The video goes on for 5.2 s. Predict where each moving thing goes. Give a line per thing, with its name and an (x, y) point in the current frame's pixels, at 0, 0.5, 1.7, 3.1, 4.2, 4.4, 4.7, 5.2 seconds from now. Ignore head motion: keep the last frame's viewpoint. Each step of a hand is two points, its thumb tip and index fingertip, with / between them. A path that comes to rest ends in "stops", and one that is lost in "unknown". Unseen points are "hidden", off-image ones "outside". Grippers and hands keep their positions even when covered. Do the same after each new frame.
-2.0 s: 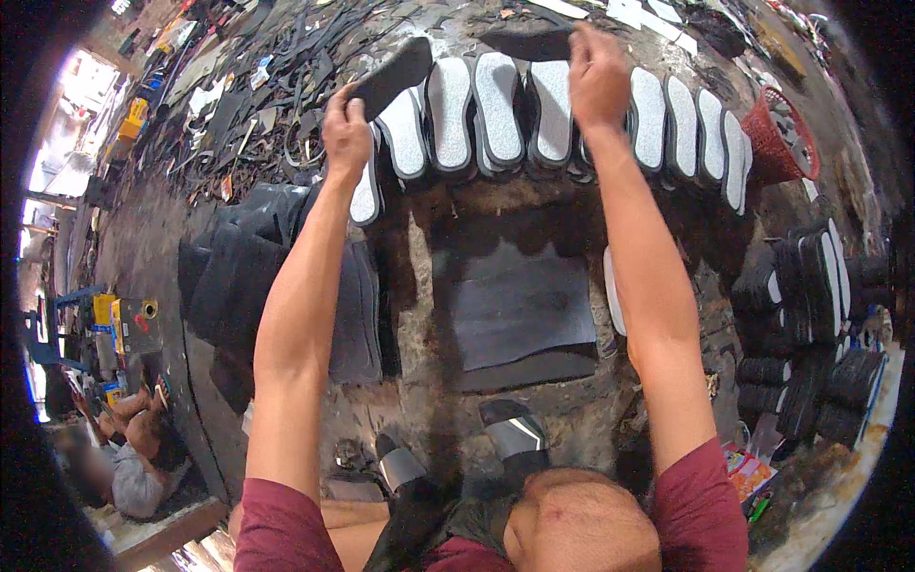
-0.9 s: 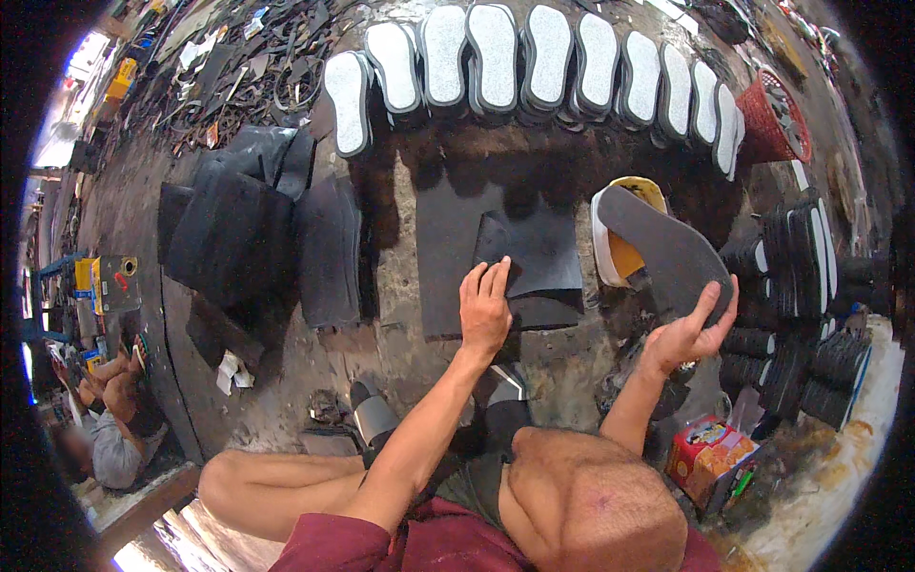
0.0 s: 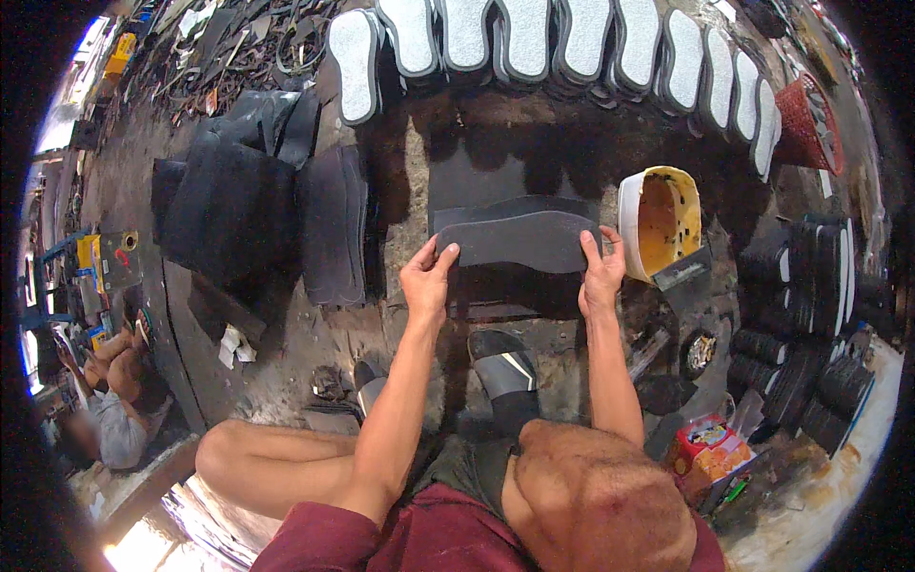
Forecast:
black sole with white insole: (518, 240) (512, 228) (523, 231) (495, 258) stops
black sole with white insole: (466, 26) (466, 26) (466, 26) (466, 26) outside outside outside (608, 139)
black rubber sheet: (515, 280) (515, 280) (544, 270) (487, 195) (495, 219) stops
left hand: (450, 241)/(437, 233) (454, 238)/(433, 227) (475, 259)/(468, 221) (537, 326)/(534, 276) (479, 85)/(471, 54) (485, 102)/(479, 68) (444, 67)/(435, 51) (496, 279)/(486, 215)
right hand: (584, 236)/(596, 222) (571, 236)/(587, 219) (517, 256)/(530, 248) (559, 244)/(580, 213) (463, 24)/(455, 2) outside outside (651, 170)/(695, 123)

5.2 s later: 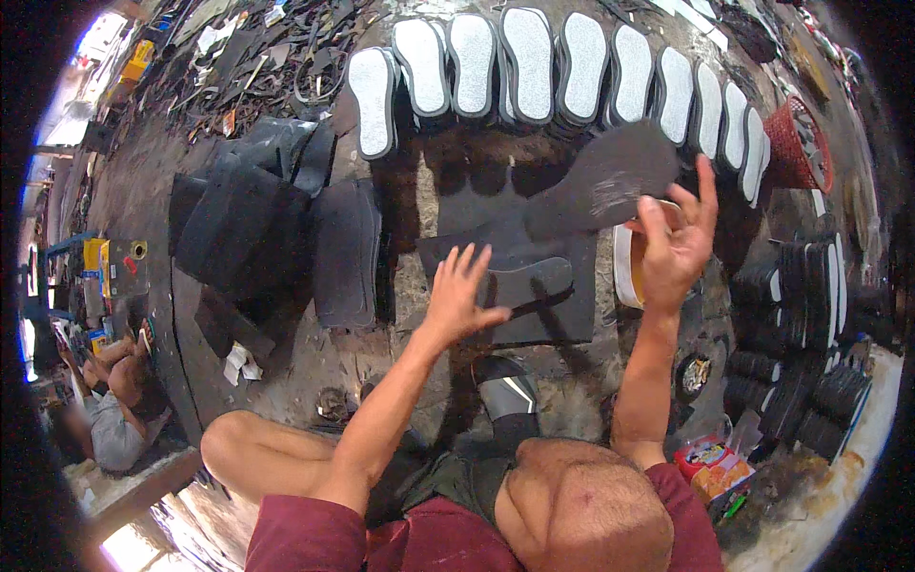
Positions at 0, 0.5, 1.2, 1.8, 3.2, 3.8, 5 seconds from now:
black sole with white insole: (600, 179) (517, 263) (505, 268) (496, 275) hidden hidden hidden
black rubber sheet: (497, 255) (497, 255) (497, 255) (497, 255) (485, 353) (232, 228) (232, 228)
black rubber sheet: (346, 255) (346, 255) (346, 255) (346, 255) (346, 255) (346, 255) (370, 250)
left hand: (499, 307)/(491, 248) (451, 273)/(437, 261) (452, 269)/(436, 256) (407, 249)/(421, 256) (436, 303)/(459, 293) (198, 296)/(197, 308) (329, 221)/(316, 230)
right hand: (640, 204)/(680, 159) (571, 272)/(588, 252) (563, 273)/(576, 263) (560, 283)/(573, 272) (511, 300)/(522, 267) (557, 256)/(577, 217) (517, 310)/(519, 288)

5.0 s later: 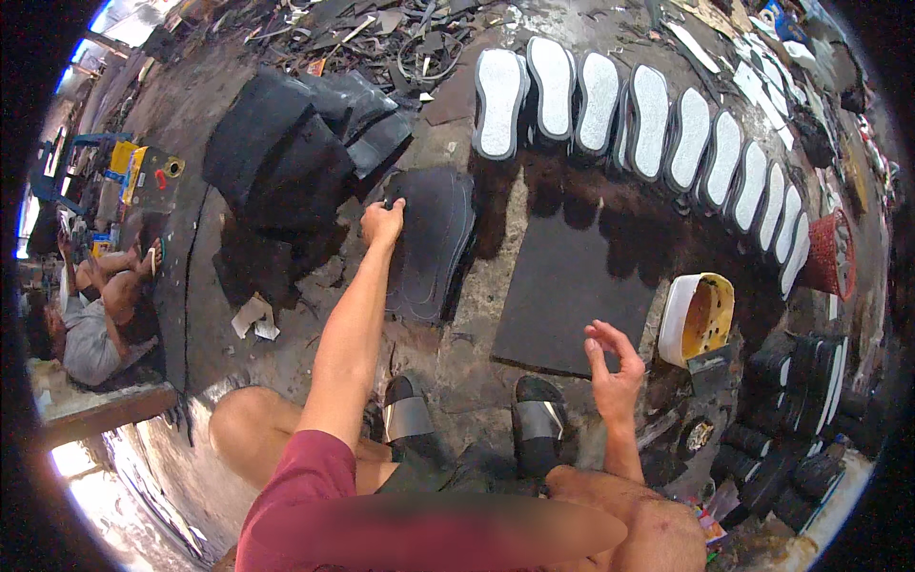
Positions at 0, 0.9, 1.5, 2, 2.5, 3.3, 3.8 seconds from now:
black rubber sheet: (430, 243) (591, 282) (591, 282) (591, 282) (580, 283) (612, 316) (578, 328)
black sole with white insole: (648, 120) (648, 120) (651, 112) (691, 177) (727, 336) (718, 337) (598, 303)
left hand: (399, 202)/(381, 206) (553, 334)/(553, 310) (637, 167)/(647, 151) (581, 148)/(582, 134) (533, 285)/(522, 247) (583, 308)/(590, 277) (539, 288)/(527, 280)
right hand: (588, 341)/(595, 321) (622, 329)/(643, 325) (659, 181)/(662, 165) (754, 204)/(756, 180) (755, 376)/(774, 372) (747, 373)/(767, 369) (648, 317)/(660, 303)

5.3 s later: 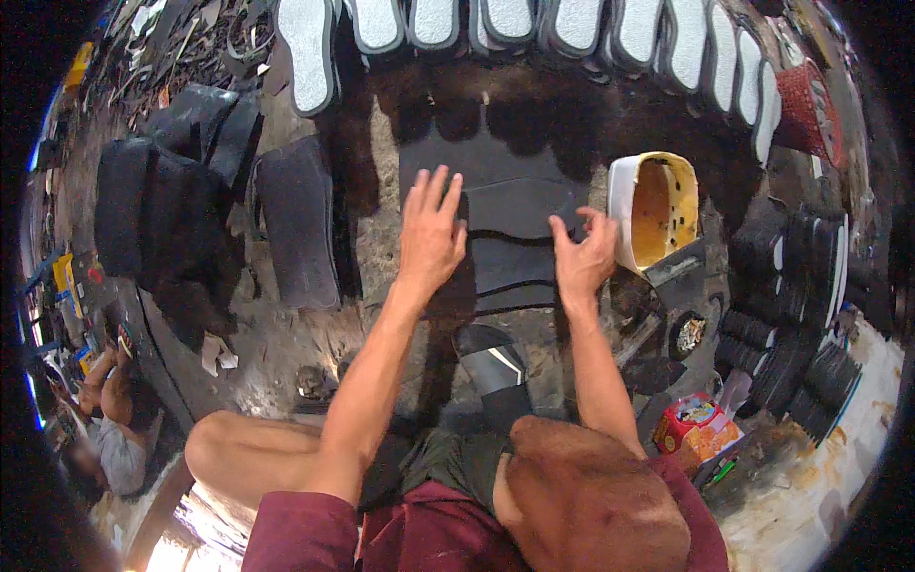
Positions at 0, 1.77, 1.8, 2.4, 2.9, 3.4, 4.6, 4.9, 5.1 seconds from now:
black rubber sheet: (512, 257) (457, 215) (462, 210) (493, 256) (493, 256) (493, 256) (451, 337) (418, 308) (454, 361)
black sole with white insole: (518, 207) (503, 264) (507, 264) (511, 292) stops
black sole with white insole: (508, 14) outside outside outside (507, 220) (492, 214) (347, 283) (375, 282) (398, 280)
left hand: (457, 218)/(454, 181) (471, 305)/(484, 262) (471, 306)/(487, 264) (478, 254)/(464, 221) (436, 242)/(417, 214) (428, 221)/(409, 205) (294, 216)/(339, 210) (259, 189)/(296, 228) (276, 198)/(353, 209)
right hand: (555, 222)/(579, 211) (514, 54)/(488, 13) (516, 41)/(486, 1) outside (572, 213)/(590, 186) (552, 223)/(569, 204) (526, 448)/(507, 383) (464, 343)/(466, 191) (435, 294)/(440, 210)

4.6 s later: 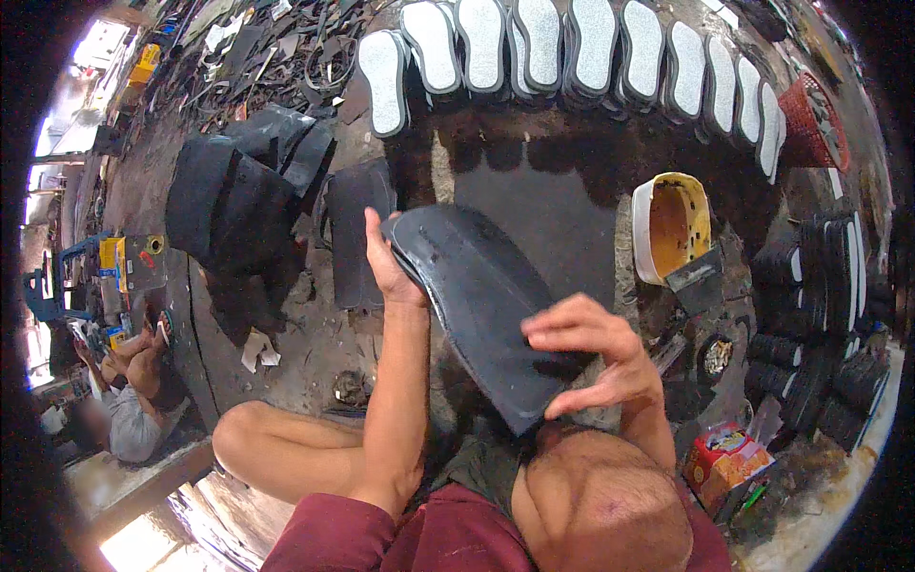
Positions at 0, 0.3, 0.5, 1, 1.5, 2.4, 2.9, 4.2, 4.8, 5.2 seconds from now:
black rubber sheet: (489, 307) (463, 287) (488, 312) (517, 299) (520, 296) (273, 194) stops
black sole with white insole: (407, 257) (431, 250) (449, 245) (499, 231) hidden hidden hidden (275, 173) stops
black rubber sheet: (355, 236) (355, 236) (355, 236) (355, 236) (355, 236) (355, 236) (340, 219) (537, 243) (539, 248) (537, 241)
left hand: (365, 212)/(404, 210) (347, 177)/(376, 203) (367, 174)/(426, 183) (503, 308)/(494, 250) (501, 251)/(494, 223) (304, 254)/(308, 249) (363, 261)/(355, 262) (549, 288)/(498, 245) (515, 283)/(507, 247) (470, 273)/(460, 261)
right hand: (549, 415)/(534, 340) (498, 277)/(502, 163) (479, 253)/(486, 192) (560, 271)/(586, 257) (541, 241)/(552, 203) (588, 244)/(590, 224) (520, 264)/(516, 247) (581, 88)/(575, 54) (592, 102)/(576, 60) (590, 82)/(576, 55)

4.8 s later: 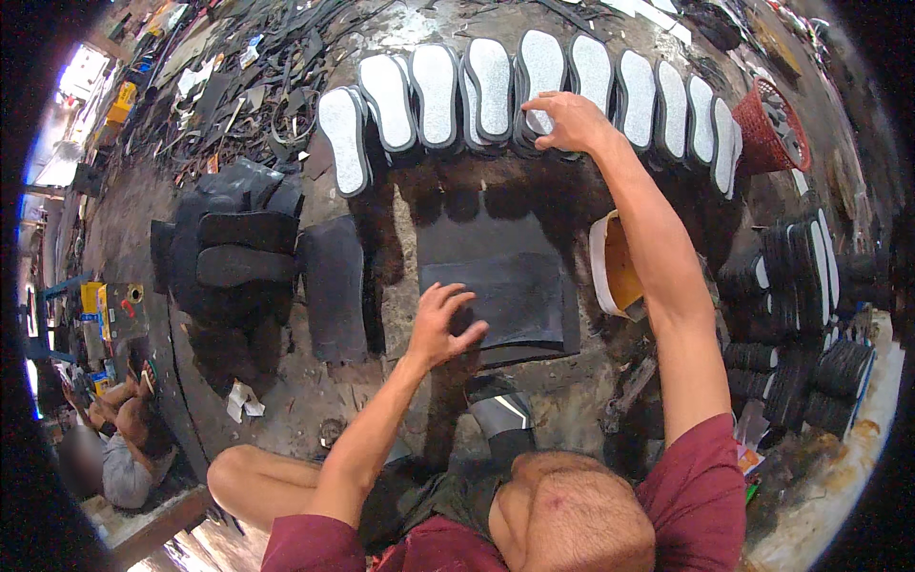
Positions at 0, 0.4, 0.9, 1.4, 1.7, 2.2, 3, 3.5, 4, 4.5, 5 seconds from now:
black rubber sheet: (495, 300) (490, 296) (490, 296) (490, 296) (506, 308) (495, 314) (495, 314) (495, 314) (526, 293) (477, 252) (413, 284)
black sole with white insole: (542, 79) (542, 77) (622, 17) (530, 310) (647, 244) (550, 280) (498, 286) (496, 285) (524, 280) (500, 286) (479, 290)
left hand: (481, 327)/(471, 294) (438, 321)/(427, 311) (434, 317)/(422, 304) (466, 317)/(460, 302) (457, 310)/(432, 301) (434, 303)/(398, 289) (436, 288)/(425, 280) (433, 292)/(421, 280) (490, 345)/(489, 303) (454, 338)/(460, 325) (452, 385)/(424, 359)
right hand: (544, 145)/(527, 105) (541, 126)/(526, 100) (625, 32)/(638, 9) (612, 295)/(632, 267) (698, 292)/(729, 284) (620, 284)/(632, 268) (555, 300)/(568, 285) (551, 297)/(564, 286) (509, 311)/(522, 297) (518, 307)/(525, 260) (532, 197)/(567, 169)

